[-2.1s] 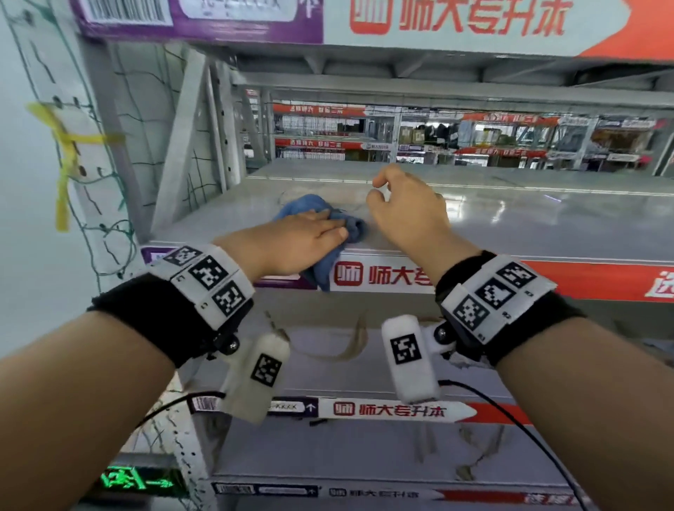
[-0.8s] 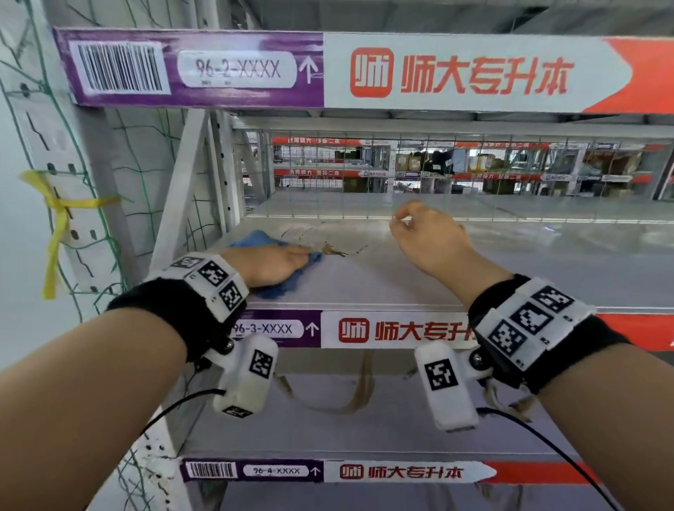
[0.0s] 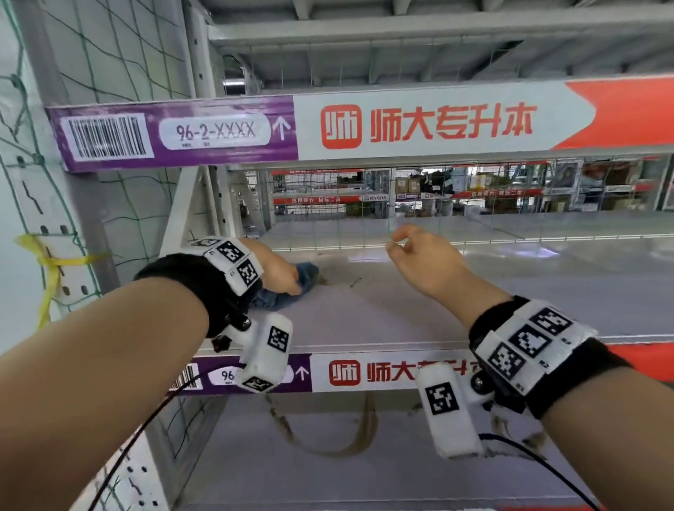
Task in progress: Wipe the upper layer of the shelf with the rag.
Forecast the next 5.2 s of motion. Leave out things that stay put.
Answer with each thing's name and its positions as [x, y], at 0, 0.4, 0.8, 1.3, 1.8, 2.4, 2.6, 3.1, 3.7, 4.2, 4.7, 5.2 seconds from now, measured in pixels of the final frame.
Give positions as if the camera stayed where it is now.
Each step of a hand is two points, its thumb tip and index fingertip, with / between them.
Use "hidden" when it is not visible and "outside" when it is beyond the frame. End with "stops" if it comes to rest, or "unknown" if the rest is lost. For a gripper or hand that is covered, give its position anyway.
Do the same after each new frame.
blue rag: [295, 282] [309, 282] [298, 265] [294, 255] [280, 255] [344, 253] [354, 265] [359, 296] [422, 297] [353, 290] [548, 280] [499, 290]
left hand: [299, 289]/[289, 288] [316, 290]/[312, 279] [312, 277]/[278, 269] [305, 264]/[298, 270] [284, 262]/[273, 259] [361, 257]/[359, 255] [375, 264]/[381, 248] [373, 295]/[385, 276] [440, 281]/[420, 282] [350, 295]/[329, 292] [557, 284]/[548, 299] [509, 290]/[509, 306]
right hand: [387, 241]/[390, 240] [366, 230]/[367, 229] [371, 210]/[371, 211] [360, 228]/[358, 223] [360, 222]/[357, 217] [384, 222]/[378, 226] [389, 216]/[385, 221] [394, 205]/[394, 207] [479, 263]/[468, 263] [543, 265]/[525, 255] [614, 271]/[598, 258] [632, 267]/[612, 254]

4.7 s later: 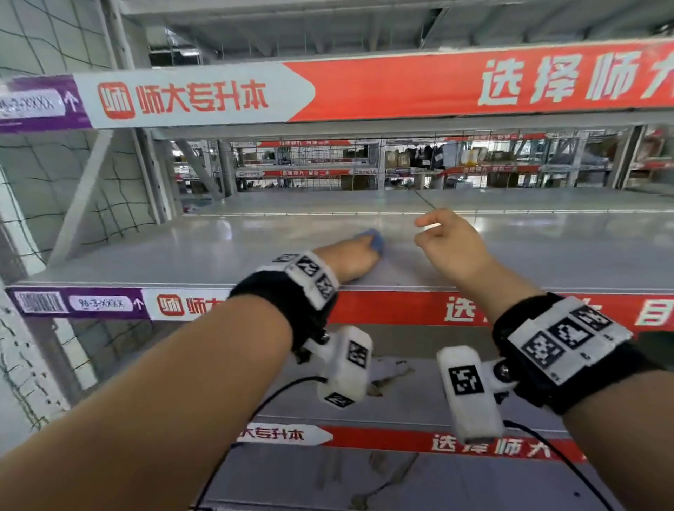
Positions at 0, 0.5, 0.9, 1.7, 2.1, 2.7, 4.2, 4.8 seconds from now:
blue rag: [373, 241] [317, 246] [476, 264] [324, 235] [281, 250] [249, 228] [280, 256] [419, 261]
left hand: [376, 245]/[376, 258] [322, 246]/[329, 261] [462, 268]/[458, 263] [281, 230]/[301, 237] [189, 217]/[202, 218] [196, 189]/[208, 189] [259, 206]/[267, 208] [291, 241]/[306, 243]
right hand: [418, 233]/[414, 222] [422, 229]/[415, 218] [504, 237]/[497, 224] [313, 229]/[314, 208] [258, 246]/[271, 251] [229, 233]/[257, 234] [287, 280]/[278, 280] [409, 283]/[401, 276]

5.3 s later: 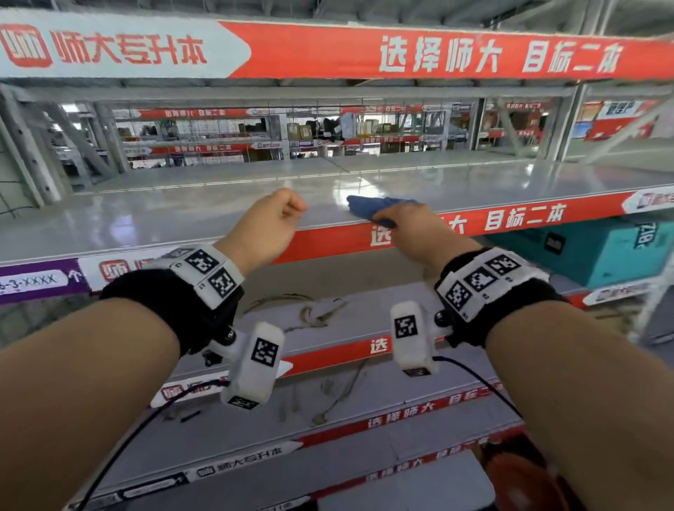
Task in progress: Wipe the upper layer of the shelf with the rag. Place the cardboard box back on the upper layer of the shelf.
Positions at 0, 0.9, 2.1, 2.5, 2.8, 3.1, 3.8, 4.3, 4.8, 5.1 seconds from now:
blue rag: [379, 208] [510, 231] [451, 197] stops
cardboard box with white 1007 label: hidden hidden [651, 504] [651, 504] [651, 504] [651, 504] outside outside [661, 499] outside
left hand: [290, 213]/[303, 208] [528, 219]/[526, 206] [611, 336]/[611, 336] [653, 383]/[646, 386] [639, 439]/[635, 443] [617, 468]/[615, 471] [607, 504]/[587, 500] [606, 505]/[587, 498] [653, 490]/[622, 475] [672, 449]/[655, 438]
right hand: [397, 228]/[370, 218] [560, 216]/[552, 208] [612, 322]/[603, 314] outside outside outside outside outside outside outside

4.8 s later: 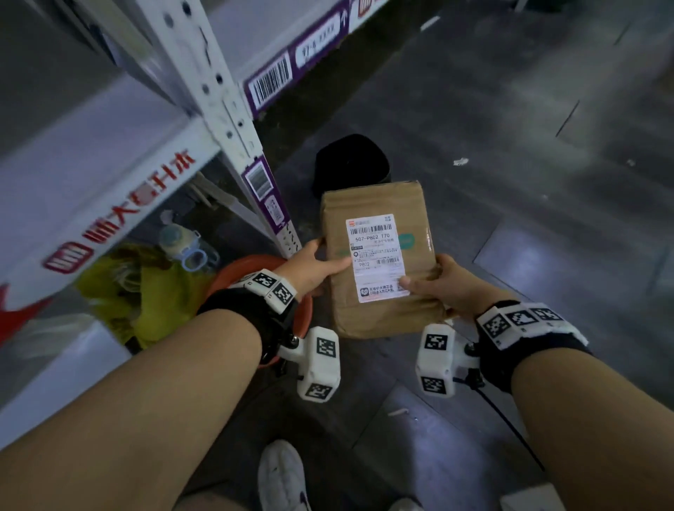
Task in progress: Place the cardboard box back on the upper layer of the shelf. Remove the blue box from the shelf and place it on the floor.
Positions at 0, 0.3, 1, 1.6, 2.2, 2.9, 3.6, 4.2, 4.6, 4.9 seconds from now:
cardboard box with white 1007 label: [379, 259] [398, 185] hidden hidden hidden hidden hidden hidden hidden hidden
left hand: [361, 259]/[335, 241] [344, 180]/[327, 158] unknown
right hand: [393, 281]/[425, 260] [441, 219]/[482, 194] unknown

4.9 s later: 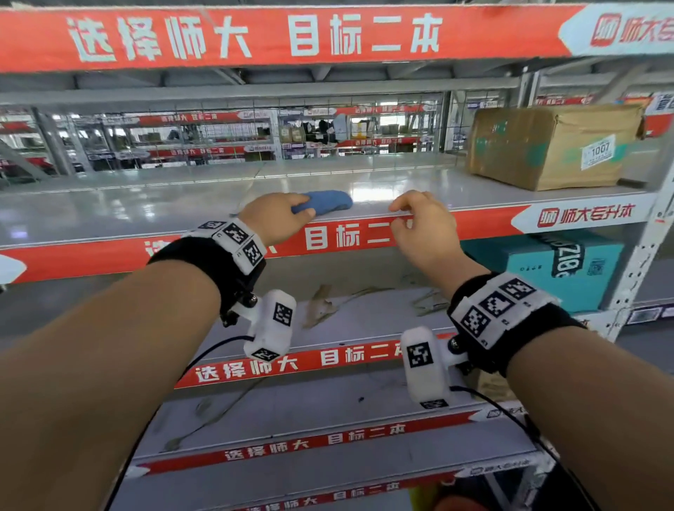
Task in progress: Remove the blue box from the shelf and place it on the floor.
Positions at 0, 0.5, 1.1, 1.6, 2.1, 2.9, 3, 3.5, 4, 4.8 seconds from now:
blue rag: [318, 202] [372, 314] [378, 323] [351, 306] [366, 310] stops
teal POIZON box: [553, 270] [553, 270] [553, 270] [553, 270] [552, 270] [563, 269] [563, 270] [588, 283] [635, 348] outside
left hand: [314, 207]/[308, 195] [362, 297]/[358, 295] [365, 309]/[369, 307] [426, 305]/[408, 297] [542, 249]/[525, 268] [524, 245]/[536, 268] [525, 245]/[537, 267] [535, 263]/[538, 270] [561, 340]/[567, 333] outside/[543, 453]
right hand: [397, 217]/[390, 206] [425, 277]/[418, 264] [405, 322]/[401, 303] [487, 316]/[483, 301] [599, 271]/[616, 262] [599, 241]/[615, 244] [599, 240]/[614, 246] [632, 253]/[623, 264] outside outside

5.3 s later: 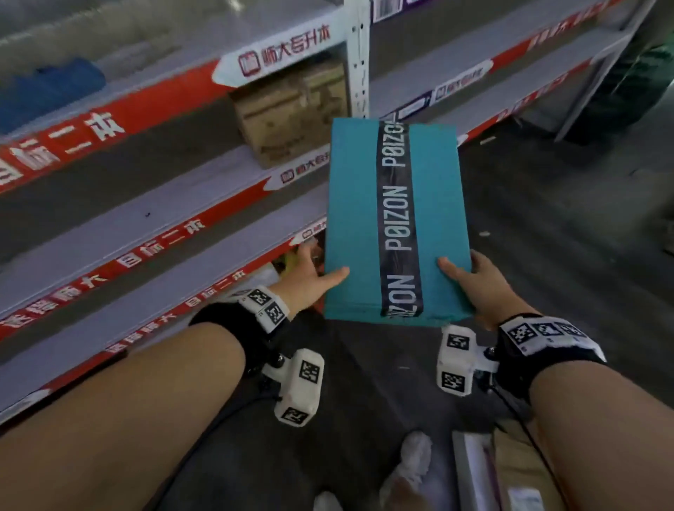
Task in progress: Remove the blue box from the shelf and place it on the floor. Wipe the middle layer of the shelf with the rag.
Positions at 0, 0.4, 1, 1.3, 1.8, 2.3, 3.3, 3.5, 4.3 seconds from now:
blue rag: [47, 93] [47, 93] [47, 93] [47, 93] [47, 93] [47, 93] [47, 93] [47, 93] [28, 71]
teal POIZON box: [396, 221] [416, 266] [403, 302] [398, 306] [395, 305] [379, 291] stops
left hand: [358, 261]/[325, 246] [386, 294]/[371, 272] [385, 315]/[377, 301] [381, 317]/[375, 306] [376, 317]/[370, 306] [341, 287]/[340, 288] [116, 114]/[123, 114] [5, 83]/[16, 83] outside
right hand: [434, 256]/[448, 256] [442, 290]/[449, 288] [423, 309]/[438, 310] [418, 307]/[428, 305] [421, 315]/[421, 304] [380, 284]/[381, 286] [208, 91]/[218, 110] [122, 58]/[133, 74] [109, 50]/[102, 39]

